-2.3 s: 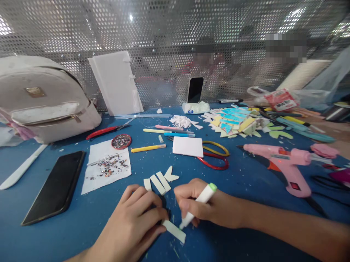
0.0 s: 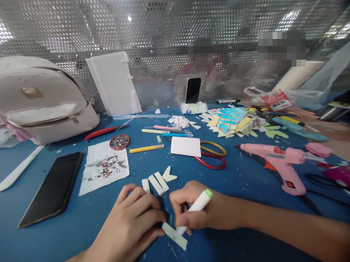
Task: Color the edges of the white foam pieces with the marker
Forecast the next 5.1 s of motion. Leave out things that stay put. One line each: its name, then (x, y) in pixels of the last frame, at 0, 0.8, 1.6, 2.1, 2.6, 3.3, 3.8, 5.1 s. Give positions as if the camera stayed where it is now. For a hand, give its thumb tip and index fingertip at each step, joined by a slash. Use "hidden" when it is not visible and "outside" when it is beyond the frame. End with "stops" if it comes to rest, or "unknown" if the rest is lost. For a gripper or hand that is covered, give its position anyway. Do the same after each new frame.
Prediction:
white marker with green end: (195, 210) (195, 213) (193, 213) (193, 211) (200, 213) (202, 209) (202, 208) (203, 212)
rectangular foam strip: (175, 236) (177, 238) (177, 239) (177, 239) (174, 239) (141, 193) stops
white foam triangle with black dot: hidden hidden hidden hidden hidden (125, 220) (125, 220) (167, 224)
left hand: (168, 227)/(166, 223) (171, 236)/(167, 225) (170, 234)/(168, 225) (169, 234)/(168, 225) (166, 230)/(165, 222) (136, 180)/(141, 181) (128, 238)/(127, 207) (157, 234)/(168, 228)
right hand: (173, 228)/(183, 225) (173, 236)/(180, 231) (174, 228)/(182, 228) (175, 218)/(186, 229) (179, 209)/(197, 235) (182, 203)/(196, 229) (182, 204)/(195, 226) (181, 221)/(178, 214)

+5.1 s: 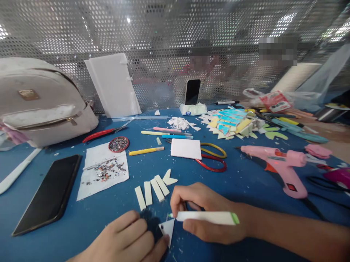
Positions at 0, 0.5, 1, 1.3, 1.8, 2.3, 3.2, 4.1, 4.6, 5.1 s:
white marker with green end: (205, 218) (205, 221) (203, 218) (205, 222) (206, 225) (207, 211) (198, 212) (200, 210) (199, 207) (198, 208)
left hand: (158, 241)/(169, 234) (155, 244)/(168, 233) (156, 251)/(168, 234) (157, 248)/(169, 232) (157, 254)/(170, 236) (156, 250)/(170, 233) stops
right hand: (183, 228)/(179, 220) (179, 229)/(179, 225) (176, 226)/(182, 224) (180, 224)/(184, 224) (180, 227)/(183, 225) (181, 218)/(184, 231) (175, 220)/(187, 221) (174, 219)/(190, 221) (174, 217)/(189, 221) (174, 213)/(190, 218)

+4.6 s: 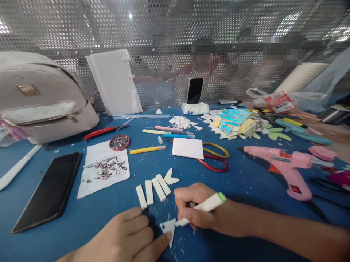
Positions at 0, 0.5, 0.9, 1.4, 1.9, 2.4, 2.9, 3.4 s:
right hand: (177, 218)/(192, 221) (177, 213)/(193, 218) (177, 212)/(194, 218) (178, 211)/(193, 218) (177, 206)/(194, 214) (178, 205)/(196, 216) stops

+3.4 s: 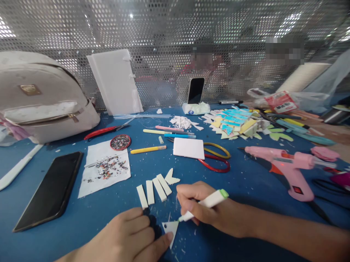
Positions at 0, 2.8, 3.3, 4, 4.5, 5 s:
white marker with green end: (205, 205) hidden hidden (208, 219) (195, 212) (195, 216)
white foam triangle with black dot: (172, 230) (165, 240) (166, 239) (167, 236) (168, 231) (168, 231)
left hand: (158, 252)/(171, 235) outside/(170, 245) outside/(169, 245) outside/(173, 245) outside/(168, 241) outside/(170, 240)

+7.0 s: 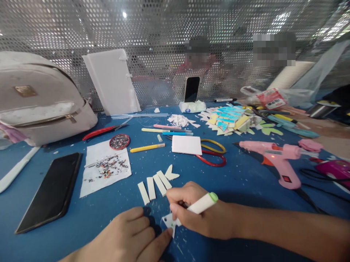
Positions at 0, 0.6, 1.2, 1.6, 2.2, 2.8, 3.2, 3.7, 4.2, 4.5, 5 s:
white marker with green end: (197, 207) (197, 207) (197, 207) (198, 208) (198, 208) (198, 207) (198, 207) (198, 207) (198, 208) (198, 208) (200, 198)
left hand: (167, 258)/(172, 231) (167, 258)/(171, 230) (166, 257)/(172, 229) outside/(175, 225) (164, 255)/(167, 225) (165, 259)/(170, 226) (162, 252)/(164, 228) (165, 255)/(165, 225) (164, 250)/(167, 224) (164, 237)/(161, 225) (165, 215)/(166, 223)
right hand: (172, 210)/(187, 214) (172, 214)/(190, 216) (171, 207)/(187, 215) (172, 204)/(186, 213) (172, 202)/(186, 213) (172, 203)/(187, 214) (173, 205)/(188, 215) (172, 203)/(187, 214) (172, 204)/(188, 212) (172, 205)/(187, 214) (172, 191)/(185, 208)

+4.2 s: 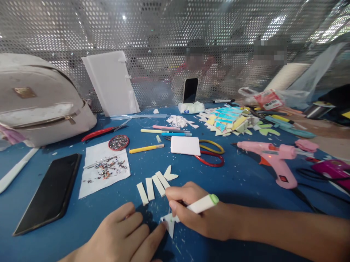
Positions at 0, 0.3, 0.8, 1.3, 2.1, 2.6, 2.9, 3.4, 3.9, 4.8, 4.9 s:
white marker with green end: (196, 207) (196, 208) (197, 198) (197, 189) (193, 198) (194, 201) (194, 201) (192, 207) (192, 207) (190, 203) (191, 203)
white foam triangle with black dot: (169, 223) (168, 224) (170, 225) (171, 226) (166, 206) (166, 207) (167, 207) (167, 210) (167, 211) (166, 207) (166, 207)
left hand: (162, 250)/(165, 224) (162, 237)/(159, 225) (164, 215)/(164, 223) (168, 216)/(165, 224) (159, 202)/(160, 210) (161, 204)/(161, 206) (160, 206)/(159, 210) (159, 206)/(160, 216) (162, 208)/(160, 215) (147, 196)/(150, 202) (149, 199)/(149, 205)
right hand: (170, 205)/(186, 212) (171, 205)/(185, 214) (171, 191)/(183, 208) (173, 177)/(176, 190) (168, 239)/(180, 195) (166, 229)/(180, 198) (166, 229)/(181, 200) (167, 234)/(179, 206) (166, 234)/(180, 206) (167, 230)/(177, 204) (166, 231)/(177, 204)

